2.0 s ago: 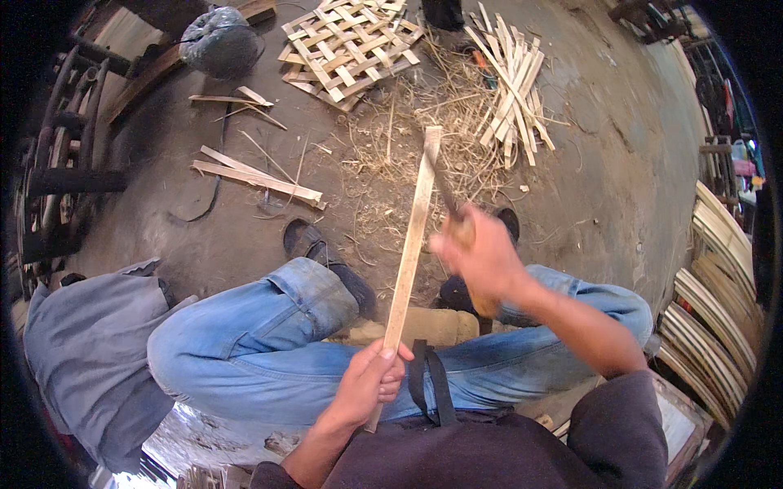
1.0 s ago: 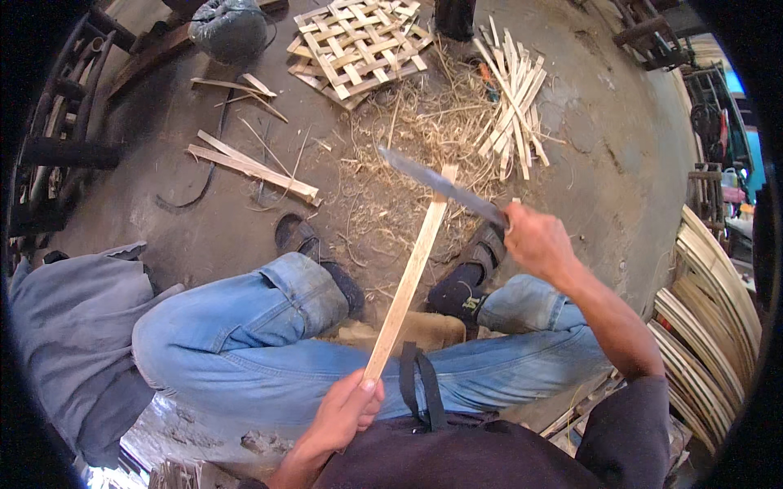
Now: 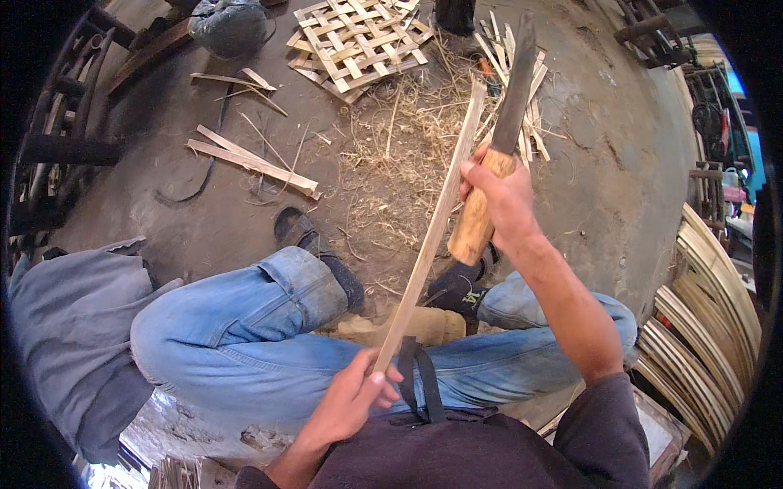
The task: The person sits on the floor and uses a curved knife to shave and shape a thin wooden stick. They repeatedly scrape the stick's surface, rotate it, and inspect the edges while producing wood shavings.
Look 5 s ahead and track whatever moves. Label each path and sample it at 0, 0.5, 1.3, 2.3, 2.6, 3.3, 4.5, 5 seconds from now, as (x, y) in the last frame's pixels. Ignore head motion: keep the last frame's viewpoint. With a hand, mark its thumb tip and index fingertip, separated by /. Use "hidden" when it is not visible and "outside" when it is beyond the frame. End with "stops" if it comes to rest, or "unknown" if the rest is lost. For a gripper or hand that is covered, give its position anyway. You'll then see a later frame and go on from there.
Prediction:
thin flat wooden stick: (432, 244) (400, 217) (408, 220) (437, 240) (429, 256) (415, 252) (392, 293) (384, 279)
curved knife with wooden handle: (504, 141) (448, 207) (436, 250) (528, 128) (495, 143) (452, 224) (529, 157) (410, 309)
left hand: (378, 363)/(393, 357) (377, 327)/(393, 318) (377, 360)/(380, 362) (372, 383)/(384, 396) (389, 400)/(402, 408) (376, 371)/(384, 387) (371, 358)/(371, 383) (376, 336)/(380, 359)
right hand: (461, 164)/(472, 159) (482, 246)/(482, 229) (507, 241)/(511, 234) (496, 162)/(507, 161) (454, 171)/(466, 163) (486, 246)/(493, 233) (513, 226)/(515, 220) (465, 293)/(465, 277)

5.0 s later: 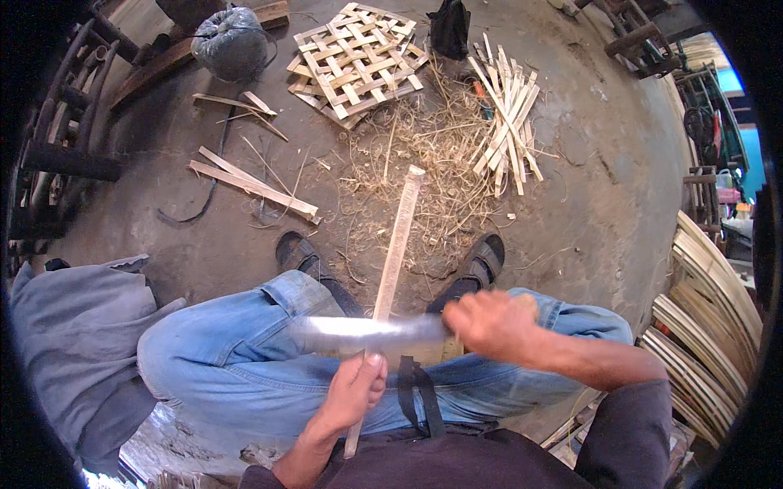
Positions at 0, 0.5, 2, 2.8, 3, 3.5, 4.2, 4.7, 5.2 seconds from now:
thin flat wooden stick: (384, 301) (391, 311) (395, 311) (398, 320) (400, 318) (416, 276) (412, 252) (425, 252) (397, 257)
curved knife with wooden handle: (410, 329) (415, 287) (480, 178) (455, 275) (425, 329) (461, 193) (478, 172) (558, 114) (430, 263)
left hand: (377, 355)/(381, 378) (385, 360)/(387, 379) (387, 368)/(382, 395) (385, 371)/(405, 381) (380, 374)/(399, 385) (379, 362)/(398, 365) (368, 367)/(377, 384) (371, 380)/(370, 392) (369, 354)/(379, 380)
right hand: (463, 313)/(462, 298) (468, 283)/(472, 273) (515, 221)/(516, 216) (436, 308)/(451, 278) (473, 323)/(474, 305) (418, 243)/(429, 226) (502, 225)/(503, 223) (551, 162)/(550, 162) (476, 285)/(477, 277)

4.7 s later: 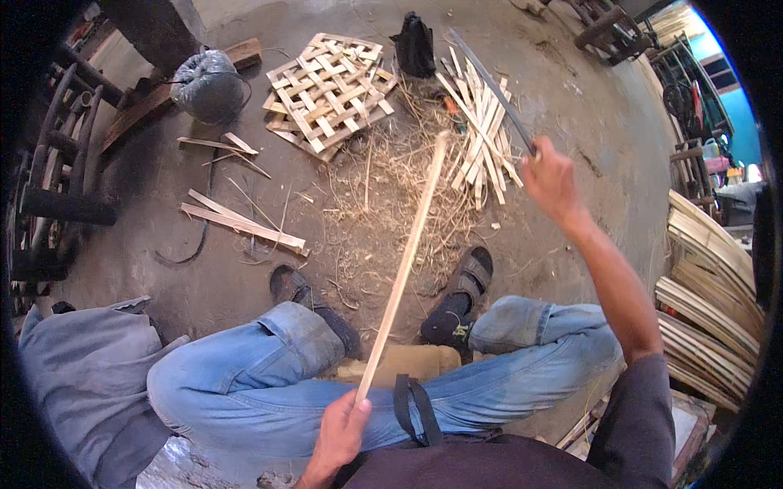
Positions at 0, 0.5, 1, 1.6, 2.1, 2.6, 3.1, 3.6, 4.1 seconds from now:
thin flat wooden stick: (403, 275) (376, 283) (389, 315) (375, 323) (368, 333) (397, 348) (361, 368) (359, 354) (359, 353)
curved knife with wooden handle: (516, 122) (408, 284) (477, 206) (388, 339) (445, 204) (457, 239) (379, 327) (389, 307) (387, 328)
left hand: (364, 400)/(366, 411) (359, 375)/(373, 398) (356, 406)/(368, 421) (358, 389)/(373, 406) (355, 389)/(363, 409) (367, 414)/(376, 428) (370, 344)/(385, 352) (366, 335)/(373, 344) (366, 334)/(371, 350)
right hand: (515, 170)/(514, 171) (454, 300)/(455, 293) (478, 234)/(485, 228) (425, 322)/(429, 307) (456, 258)/(460, 255) (426, 268)/(431, 260) (422, 328)/(430, 309) (435, 301)/(438, 292) (440, 300)/(439, 292)

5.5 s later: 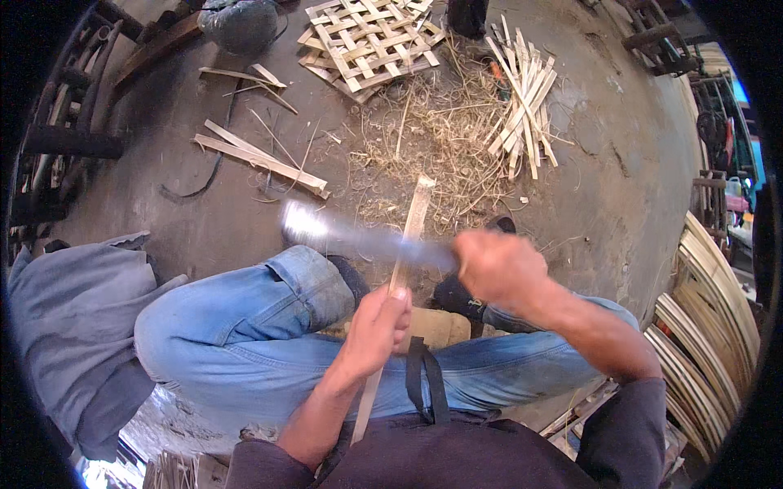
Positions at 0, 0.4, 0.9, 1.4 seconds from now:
curved knife with wooden handle: (418, 251) (451, 184) (476, 161) (451, 231)
left hand: (403, 294)/(402, 315) (403, 295)/(405, 316) (406, 295)/(416, 302) (400, 263)/(414, 280)
right hand: (467, 249)/(471, 242) (473, 232)/(474, 222) (438, 189)/(451, 185) (442, 239)/(454, 225)

